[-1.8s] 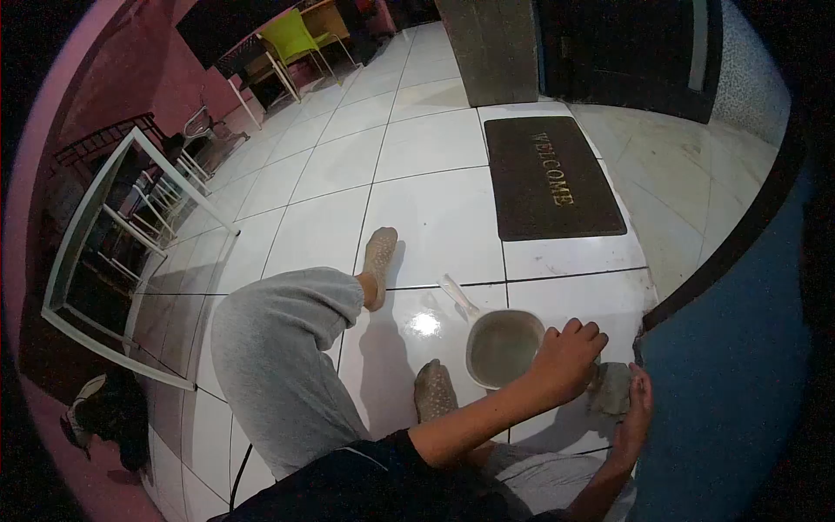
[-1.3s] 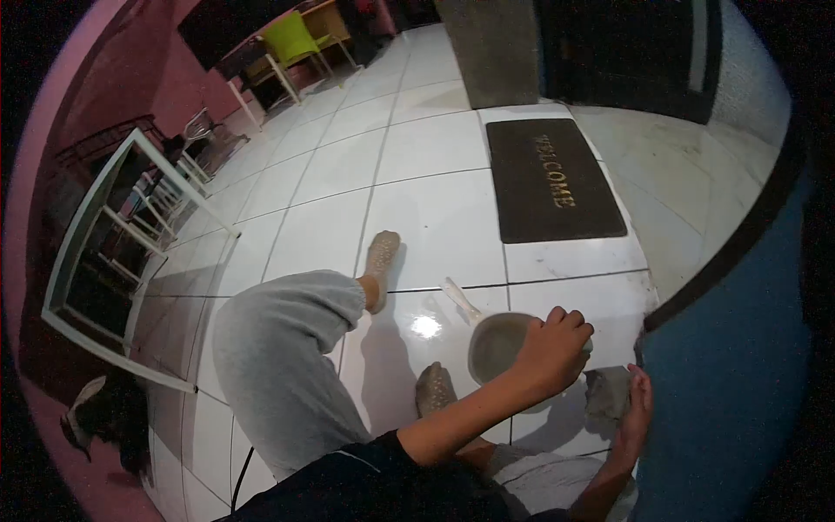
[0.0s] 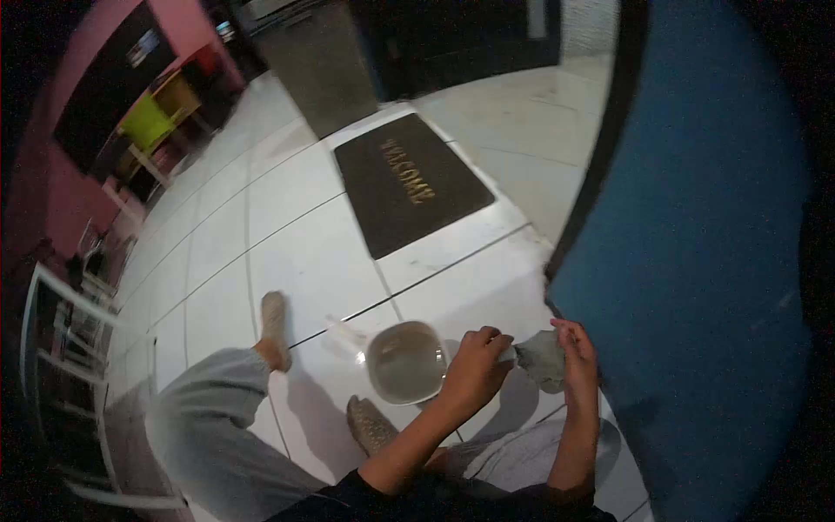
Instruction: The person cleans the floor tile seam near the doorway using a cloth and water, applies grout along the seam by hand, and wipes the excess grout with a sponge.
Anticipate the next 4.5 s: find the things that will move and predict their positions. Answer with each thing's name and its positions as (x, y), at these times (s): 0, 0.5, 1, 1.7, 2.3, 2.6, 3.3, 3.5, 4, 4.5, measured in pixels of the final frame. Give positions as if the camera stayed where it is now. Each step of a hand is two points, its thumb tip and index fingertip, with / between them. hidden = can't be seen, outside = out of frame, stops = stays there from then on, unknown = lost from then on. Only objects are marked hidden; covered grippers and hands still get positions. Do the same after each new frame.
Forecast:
grey cloth rag: (543, 359) (575, 358) (562, 354) (556, 354) (555, 344) (537, 363) (528, 366) (535, 374) (532, 376) (534, 381)
small pale sponge: (508, 352) (505, 349) (503, 347) (498, 335) hidden hidden (489, 367) (499, 348) hidden hidden
left hand: (508, 366)/(511, 338) (508, 378)/(510, 360) (501, 361)/(503, 345) (495, 347)/(498, 333) (493, 355)/(493, 340) (489, 368)/(489, 355) (488, 376)/(487, 364) (494, 355)/(493, 344) (507, 305)/(504, 297) (509, 311)/(508, 304)
right hand: (563, 325)/(554, 324) (590, 324)/(580, 325) (574, 325)/(564, 329) (566, 323)/(559, 330) (542, 336)/(558, 316) (544, 331)/(550, 327) (532, 339)/(539, 339) (524, 363)/(537, 356) (523, 360)/(535, 355) (523, 367)/(536, 359)

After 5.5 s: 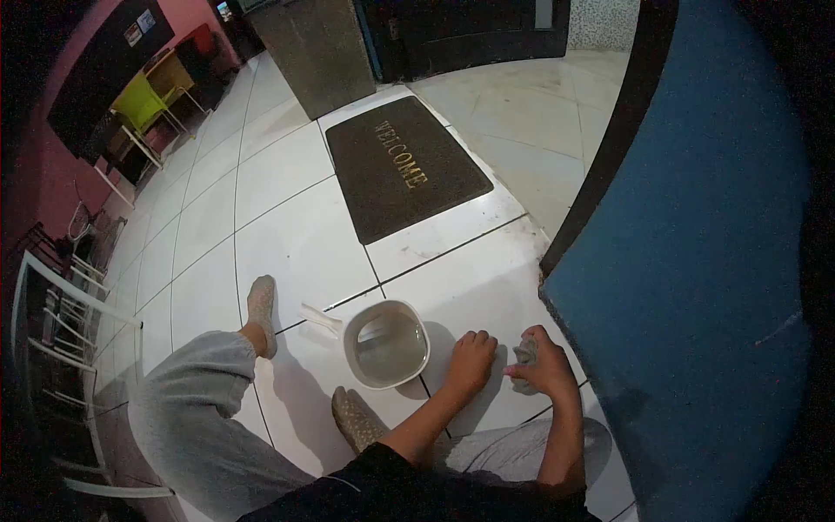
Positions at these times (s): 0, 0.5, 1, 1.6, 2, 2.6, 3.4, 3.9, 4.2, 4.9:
grey cloth rag: (524, 361) (523, 344) (368, 341) (380, 341) (401, 334) (401, 324) (402, 329) stops
small pale sponge: hidden hidden (342, 365) (332, 351) (341, 340) (370, 329) hidden hidden hidden hidden
left hand: (490, 354)/(490, 346) (464, 381)/(463, 366) (339, 376)/(334, 352) (326, 357)/(326, 345) (332, 340)/(335, 336) (383, 341)/(384, 338) (384, 343)/(385, 347) (381, 350)/(382, 353) (383, 345)/(385, 346) (386, 353)/(387, 352)
right hand: (511, 362)/(528, 342) (530, 336)/(535, 326) (373, 348)/(365, 317) (387, 354)/(379, 335) (394, 355)/(388, 336) (401, 351)/(400, 334) stops

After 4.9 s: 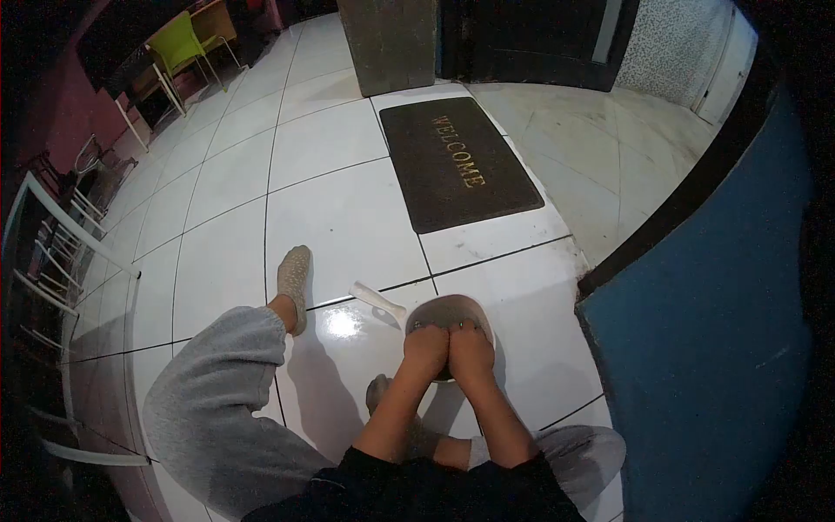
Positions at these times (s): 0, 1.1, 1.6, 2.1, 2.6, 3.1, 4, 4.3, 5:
grey cloth rag: (463, 326) (442, 326) (448, 335) (453, 344) (620, 369) (615, 348) (620, 348) (617, 347) (611, 347)
small pale sponge: hidden (431, 318) (425, 312) (433, 307) (543, 369) (552, 347) (576, 317) (579, 329) (579, 317)
left hand: (441, 346)/(439, 346) (424, 322)/(421, 314) (425, 320)/(419, 304) (433, 312)/(435, 291) (540, 381)/(552, 344) (545, 361)/(551, 333) (573, 324)/(576, 310) (576, 331)/(580, 321) (577, 322)/(578, 313)
right hand: (456, 342)/(456, 334) (447, 328)/(442, 323) (442, 354)/(443, 352) (451, 344)/(455, 335) (616, 354)/(611, 361) (609, 341)/(607, 348) (614, 335)/(610, 347) (611, 336)/(607, 343) (607, 336)/(604, 343)

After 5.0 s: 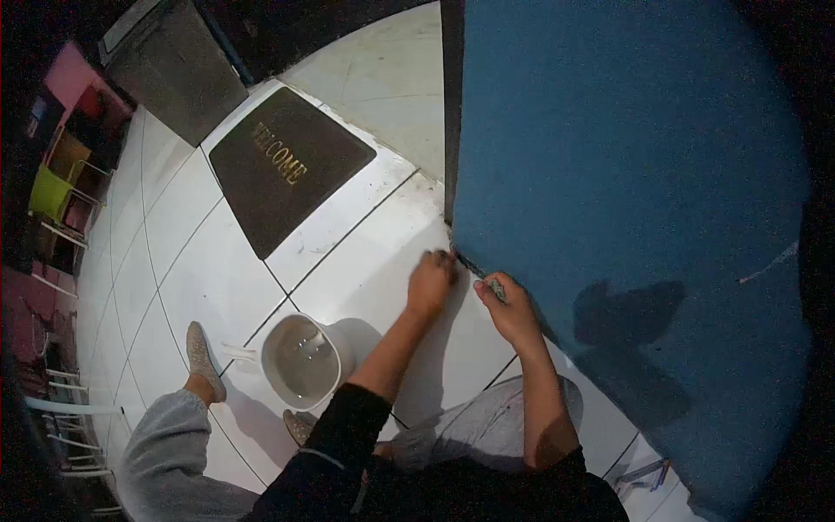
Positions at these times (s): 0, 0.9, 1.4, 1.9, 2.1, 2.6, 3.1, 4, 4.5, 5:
grey cloth rag: (497, 290) (501, 287) (503, 325) (498, 327) (489, 330) (496, 329) (487, 327) (492, 327) (483, 323) (491, 328)
left hand: (452, 270)/(449, 259) (462, 283)/(461, 271) (462, 284)/(462, 271) (466, 280)/(463, 272) (473, 291)/(474, 280) (445, 272)/(442, 256) (449, 275)/(447, 266) (450, 267)/(447, 252) (461, 279)/(459, 266) (444, 264)/(441, 245)
right hand: (480, 281)/(487, 286) (485, 279)/(490, 290) (489, 329)/(502, 325) (487, 336)/(501, 330) (481, 339)/(497, 330) (484, 341)/(500, 336) (476, 339)/(492, 333) (479, 338)/(494, 329) (469, 333)/(486, 326) (477, 337)/(494, 330)

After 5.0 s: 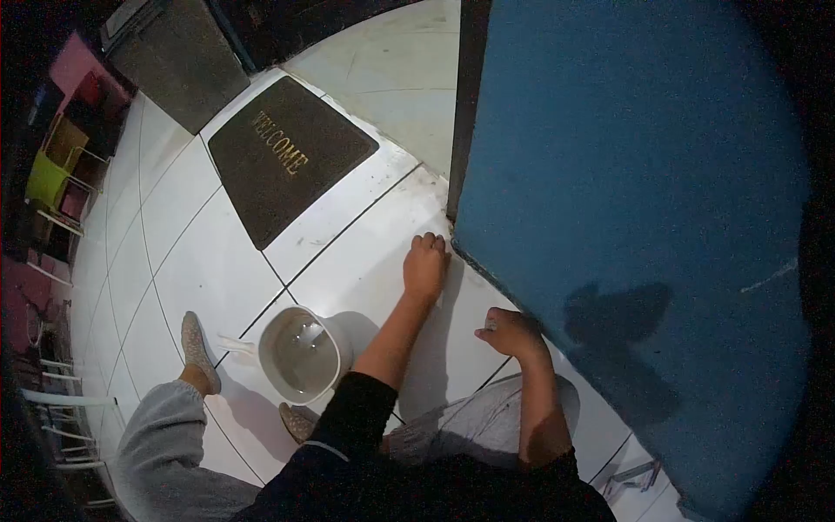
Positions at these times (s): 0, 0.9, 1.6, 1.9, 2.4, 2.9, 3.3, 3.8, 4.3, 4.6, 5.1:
grey cloth rag: (491, 325) (484, 334) hidden hidden hidden hidden hidden (468, 346) stops
left hand: (445, 259)/(442, 240) (464, 282)/(461, 270) (486, 300)/(486, 280) (492, 306)/(489, 288) (472, 300)/(471, 288) (449, 294)/(447, 285) (435, 287)/(432, 270) (414, 273)/(409, 257) (429, 256)/(424, 237) (433, 226)/(428, 209) (430, 224)/(425, 211)
right hand: (476, 333)/(493, 327) (471, 342)/(486, 333) (463, 373)/(478, 357) (459, 371)/(473, 355) (464, 371)/(481, 358) (460, 365)/(477, 352) (456, 360)/(474, 349) stops

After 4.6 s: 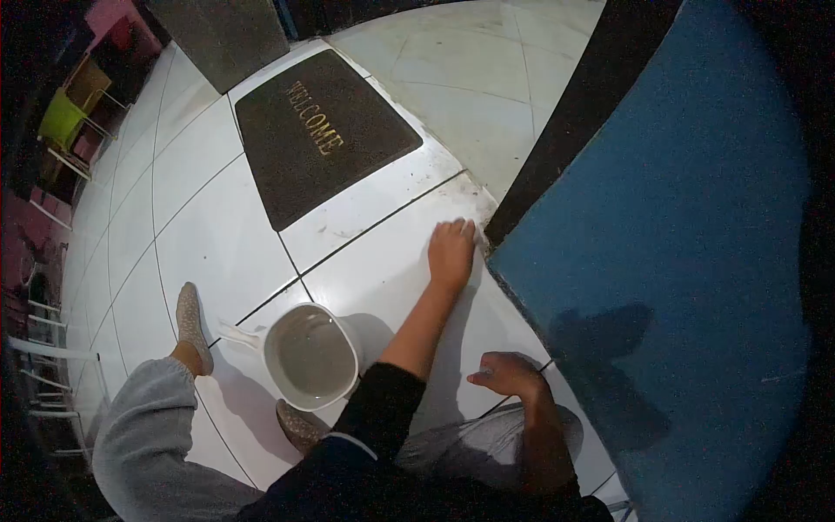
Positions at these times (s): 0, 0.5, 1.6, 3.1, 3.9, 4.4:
left hand: (471, 240)/(469, 222) (469, 237)/(465, 223) (479, 261)/(479, 246) (480, 256)/(480, 247) (475, 256)/(475, 245) (480, 262)/(478, 252)

